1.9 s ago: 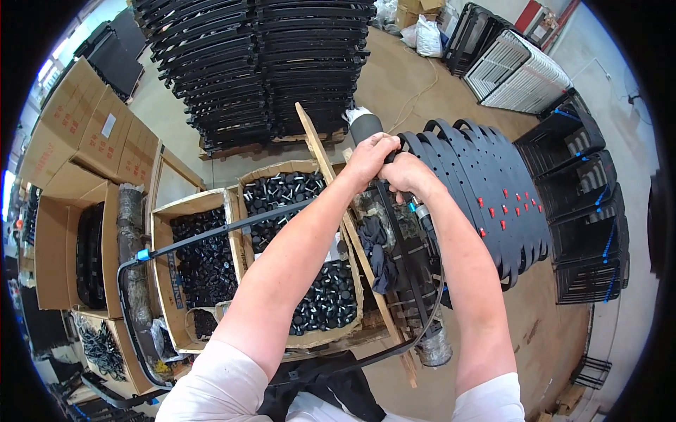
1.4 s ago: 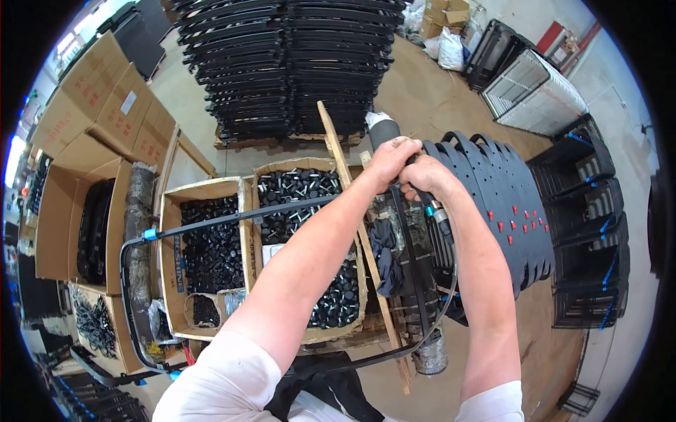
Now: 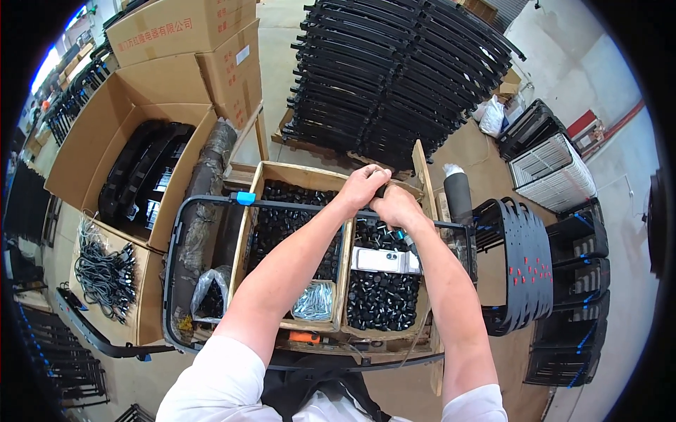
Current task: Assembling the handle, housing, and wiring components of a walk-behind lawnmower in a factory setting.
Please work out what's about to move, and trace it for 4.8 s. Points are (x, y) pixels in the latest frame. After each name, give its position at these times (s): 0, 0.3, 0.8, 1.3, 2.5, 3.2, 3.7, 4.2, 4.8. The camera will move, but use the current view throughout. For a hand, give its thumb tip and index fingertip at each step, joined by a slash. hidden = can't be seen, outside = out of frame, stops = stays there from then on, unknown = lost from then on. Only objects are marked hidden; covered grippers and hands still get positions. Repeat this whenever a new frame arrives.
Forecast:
pneumatic drill with air hose: (389, 209) (387, 208) (388, 202) (403, 308) (370, 388) (384, 391) (301, 364) (244, 282) (248, 262)
left hand: (389, 173)/(390, 180) (387, 175)/(388, 183) (389, 171)/(391, 179) (416, 293)/(413, 294) (382, 381)/(381, 377) (395, 384)/(394, 376) (296, 348)/(297, 345) (242, 259)/(243, 264) (245, 238)/(244, 247)
right hand: (375, 202)/(382, 210) (373, 208)/(381, 216) (376, 208)/(377, 211) (396, 322)/(405, 328) (366, 399)/(370, 386) (370, 398)/(378, 381) (300, 376)/(308, 347) (245, 301)/(246, 266) (251, 278)/(253, 245)

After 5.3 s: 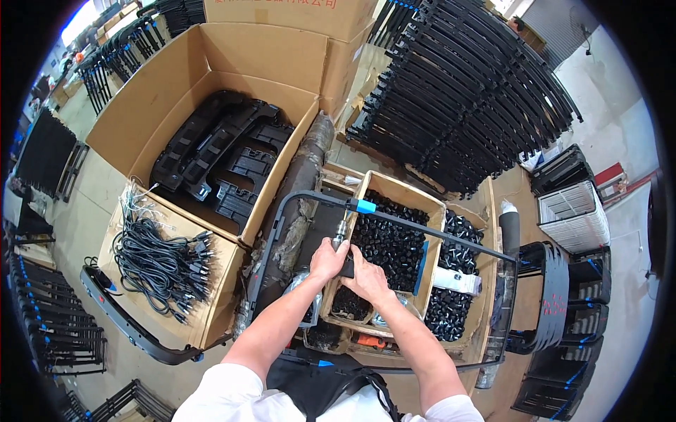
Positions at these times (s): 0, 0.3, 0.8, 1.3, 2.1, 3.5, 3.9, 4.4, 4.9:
pneumatic drill with air hose: (344, 263) (344, 260) (340, 262) (341, 264) (352, 269) (353, 262) (353, 267) (358, 282) (338, 378)
left hand: (347, 242)/(331, 246) (347, 239)/(329, 242) (346, 241)/(324, 240) (345, 246)/(327, 246) (356, 253)/(338, 249) (360, 246)/(340, 240) (359, 250)/(339, 243) (363, 266)/(342, 260) (347, 380)/(332, 367)
right hand: (344, 281)/(355, 247) (343, 278)/(354, 245) (339, 278)/(345, 255) (339, 283)/(346, 261) (351, 286)/(363, 258) (354, 279)/(360, 258) (355, 282)/(358, 262) (358, 303)/(366, 279) (336, 395)/(348, 379)

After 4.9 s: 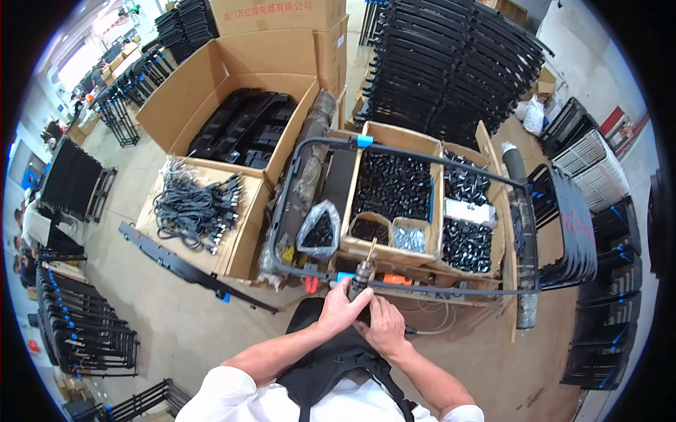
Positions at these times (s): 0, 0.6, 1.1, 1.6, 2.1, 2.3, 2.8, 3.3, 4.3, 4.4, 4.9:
pneumatic drill with air hose: (360, 295) (326, 333) (329, 332) (330, 333) (330, 328) (330, 326) (328, 328) (334, 336) (342, 332) stops
left hand: (367, 291)/(353, 285) (331, 315)/(327, 320) (333, 315)/(327, 318) (333, 314)/(327, 318) (333, 309)/(324, 313) (333, 306)/(324, 309) (332, 308)/(323, 310) (337, 317)/(331, 321) (344, 313)/(338, 318) (345, 312)/(338, 317) (347, 306)/(339, 309)
right hand: (362, 323)/(369, 295) (332, 348)/(336, 322) (333, 348)/(338, 322) (332, 348)/(338, 321) (333, 343)/(341, 315) (333, 342)/(340, 313) (331, 344)/(333, 323) (338, 352)/(340, 330) (347, 350)/(355, 322) (348, 348)/(356, 320) (350, 343)/(356, 314)

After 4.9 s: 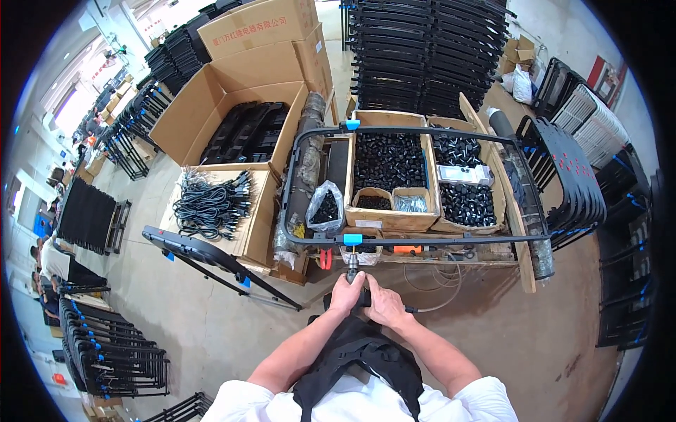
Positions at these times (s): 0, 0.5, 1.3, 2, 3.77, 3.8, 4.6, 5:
pneumatic drill with air hose: (360, 294) (359, 297) (424, 296) (485, 258) (491, 266) stops
black threaded knob: hidden hidden hidden hidden (520, 226) (521, 228) (549, 247) (545, 246)
left hand: (361, 273)/(355, 279) (363, 277)/(356, 283) (408, 286)/(404, 286) (467, 209)/(464, 201) (505, 141)/(505, 137) stops
right hand: (369, 309)/(371, 279) (367, 312)/(367, 294) (423, 315)/(433, 297) (480, 271)/(489, 259) (518, 228)/(517, 222) (520, 230)/(519, 225) (547, 252)/(550, 245) (543, 250)/(546, 243)

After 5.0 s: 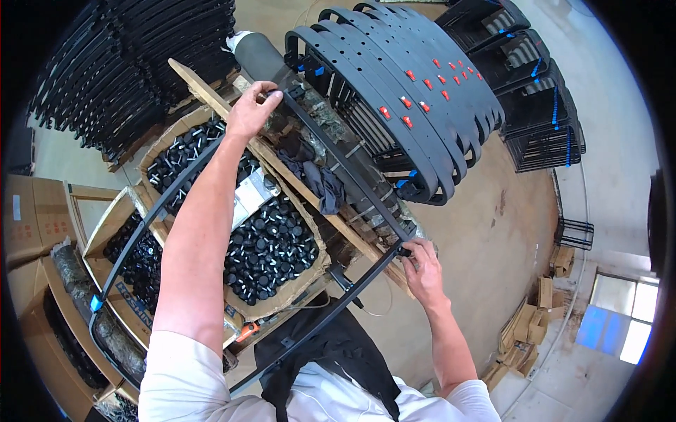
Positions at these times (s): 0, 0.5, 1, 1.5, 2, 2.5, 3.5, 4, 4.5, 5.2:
left hand: (272, 95)/(272, 87) (270, 95)/(271, 86) (271, 94)/(273, 87) (272, 96)/(273, 86) (271, 96)/(274, 87) (275, 94)/(277, 88) (271, 92)/(275, 84) (272, 96)/(274, 82) (284, 94)/(249, 70) (217, 87)/(199, 84)
right hand: (404, 259)/(407, 245) (401, 244)/(409, 235) (402, 256)/(412, 243) (401, 246)/(409, 238) (402, 253)/(412, 238) (403, 252)/(417, 241) (416, 255)/(420, 253) (410, 258)/(416, 253) (396, 240)/(410, 252) (395, 240)/(409, 251)

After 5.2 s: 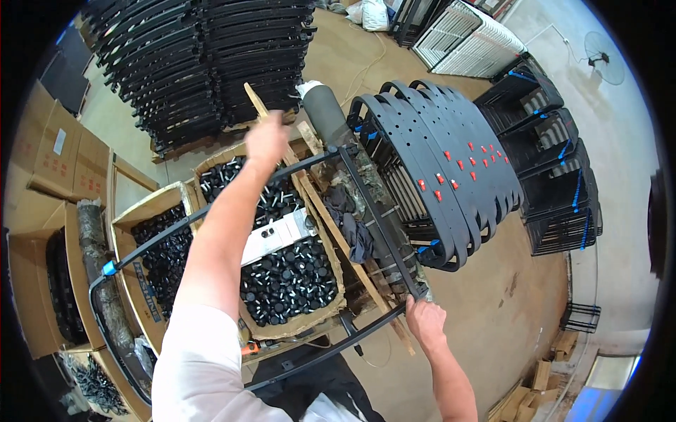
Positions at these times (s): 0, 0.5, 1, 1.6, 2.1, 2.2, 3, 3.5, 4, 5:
black threaded knob: hidden hidden hidden (266, 212) (264, 342) (265, 345) (255, 359) (242, 369) (237, 372) (284, 375)
black threaded knob: hidden hidden hidden hidden (280, 199) (282, 195) (202, 206) (190, 197) (192, 199) hidden
left hand: (295, 129)/(280, 120) (342, 156)/(330, 146) (301, 202)/(298, 200) (280, 219)/(274, 213) (267, 347)/(267, 335) (268, 350)/(267, 337) (257, 366)/(257, 351) (248, 374)/(240, 360) (243, 376)/(236, 362) (285, 384)/(281, 370)
right hand: (411, 300)/(421, 314) (409, 310)/(422, 310) (410, 310)/(423, 309) (375, 289)/(382, 283) (276, 215)/(286, 207) (278, 215)/(287, 205) (208, 215)/(199, 204) (187, 208)/(191, 193) (189, 209)/(200, 192) (191, 201)/(193, 190)

